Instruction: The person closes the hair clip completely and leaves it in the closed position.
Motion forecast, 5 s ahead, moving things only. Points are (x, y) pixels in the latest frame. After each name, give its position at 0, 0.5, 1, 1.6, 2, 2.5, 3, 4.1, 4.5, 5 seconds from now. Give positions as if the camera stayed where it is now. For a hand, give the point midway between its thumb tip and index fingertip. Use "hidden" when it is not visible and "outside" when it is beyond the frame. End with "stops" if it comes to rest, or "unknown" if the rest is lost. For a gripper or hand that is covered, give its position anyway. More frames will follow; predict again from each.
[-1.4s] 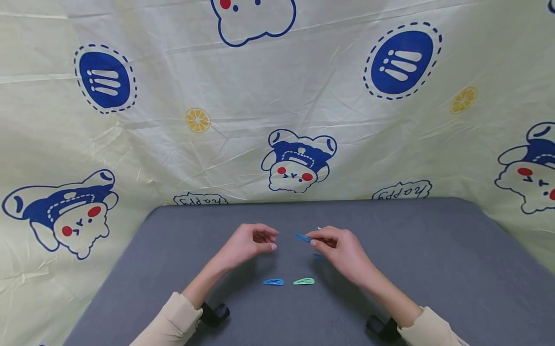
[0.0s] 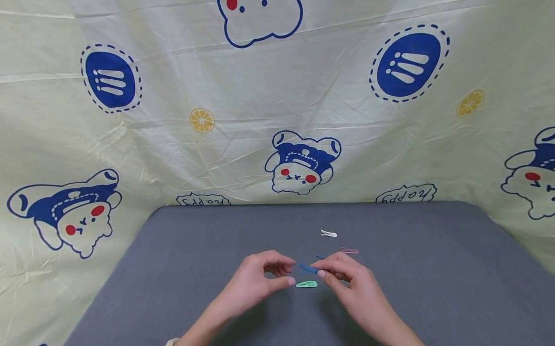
blue snap hair clip: (308, 269) (304, 279) (306, 279) (307, 283) (307, 280) (307, 277) (308, 277) (310, 275) (317, 266) (326, 264)
left hand: (306, 271) (313, 281) (311, 280) (313, 283) (313, 280) (313, 277) (312, 279) (311, 276) (317, 266) (326, 266)
right hand: (324, 268) (319, 277) (320, 276) (322, 280) (321, 281) (323, 275) (324, 274) (322, 274) (330, 266) (338, 266)

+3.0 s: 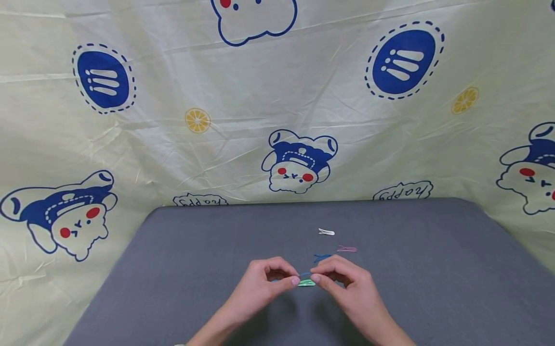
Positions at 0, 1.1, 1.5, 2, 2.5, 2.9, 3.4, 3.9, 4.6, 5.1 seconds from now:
blue snap hair clip: (305, 276) (307, 274) (315, 265) (324, 263) (333, 270) (334, 271) (335, 275) stops
left hand: (310, 278) (309, 275) (315, 265) (323, 264) (332, 270) (332, 274) (334, 278) (334, 280) (334, 278) (328, 271)
right hand: (321, 273) (319, 272) (327, 265) (335, 264) (345, 268) (345, 271) stops

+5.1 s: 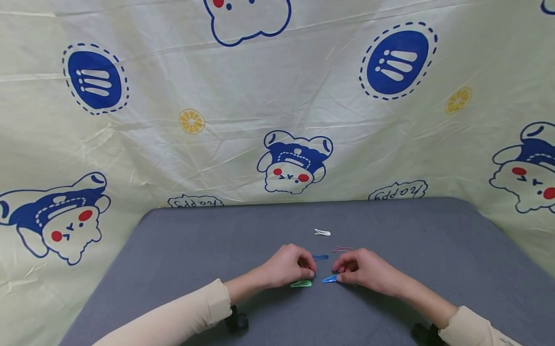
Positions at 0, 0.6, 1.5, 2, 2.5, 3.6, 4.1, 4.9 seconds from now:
blue snap hair clip: (320, 258) (320, 258) (317, 257) (318, 259) (315, 260) (310, 255) (309, 261) (305, 279)
left hand: (324, 272) (315, 256) (314, 256) (314, 256) (311, 254) (300, 254) (300, 262) (295, 279)
right hand: (343, 273) (335, 255) (331, 256) (331, 258) (329, 256) (325, 255) (325, 261) (320, 279)

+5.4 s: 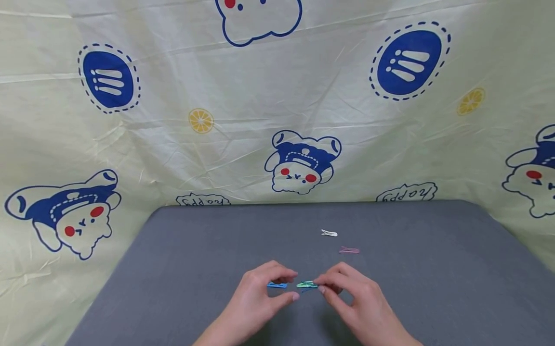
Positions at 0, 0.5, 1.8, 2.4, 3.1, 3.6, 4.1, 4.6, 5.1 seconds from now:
blue snap hair clip: (311, 284) (308, 289) (306, 291) (304, 290) (304, 290) (301, 291) (298, 292) (292, 296) (285, 298)
left hand: (309, 285) (314, 290) (310, 289) (308, 288) (306, 291) (301, 292) (299, 290) (291, 296) (285, 298)
right hand: (325, 286) (323, 290) (322, 287) (321, 286) (318, 287) (313, 290) (310, 291) (305, 296) (298, 299)

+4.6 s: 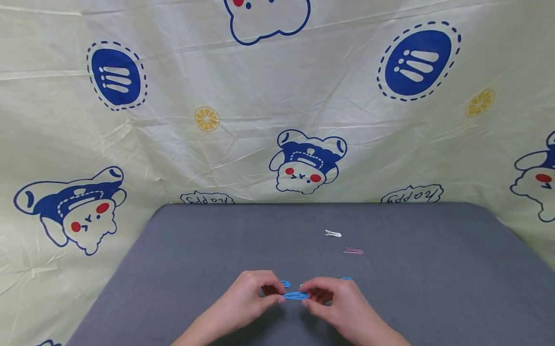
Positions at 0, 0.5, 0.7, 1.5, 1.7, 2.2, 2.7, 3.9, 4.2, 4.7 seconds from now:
blue snap hair clip: (296, 296) (289, 298) (286, 300) (280, 299) (279, 301) stops
left hand: (295, 296) (288, 298) (286, 299) (281, 297) (281, 300) (281, 302) (281, 299) (312, 246) (321, 238) (329, 231)
right hand: (309, 296) (302, 299) (300, 301) (294, 299) (295, 301) (295, 304) (296, 303) (341, 249) (347, 237) (347, 230)

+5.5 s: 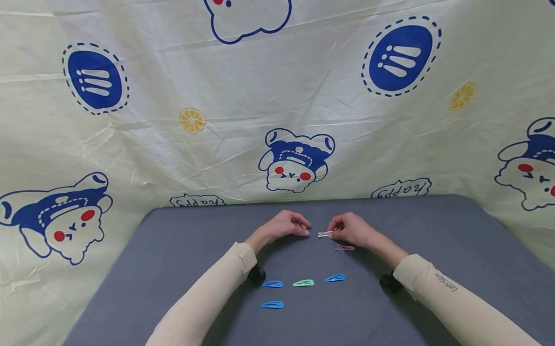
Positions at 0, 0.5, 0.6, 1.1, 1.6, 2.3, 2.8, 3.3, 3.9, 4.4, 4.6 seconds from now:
white snap hair clip: (325, 235) (326, 234) (326, 232) (322, 232) (318, 230) (313, 236) (310, 250) (306, 271) (302, 282) stops
left hand: (319, 228) (318, 230) (318, 231) (318, 232) (313, 230) (309, 237) (300, 254) (302, 272) (310, 283) stops
right hand: (337, 233) (338, 231) (339, 231) (336, 232) (332, 229) (328, 236) (326, 250) (324, 269) (319, 280) stops

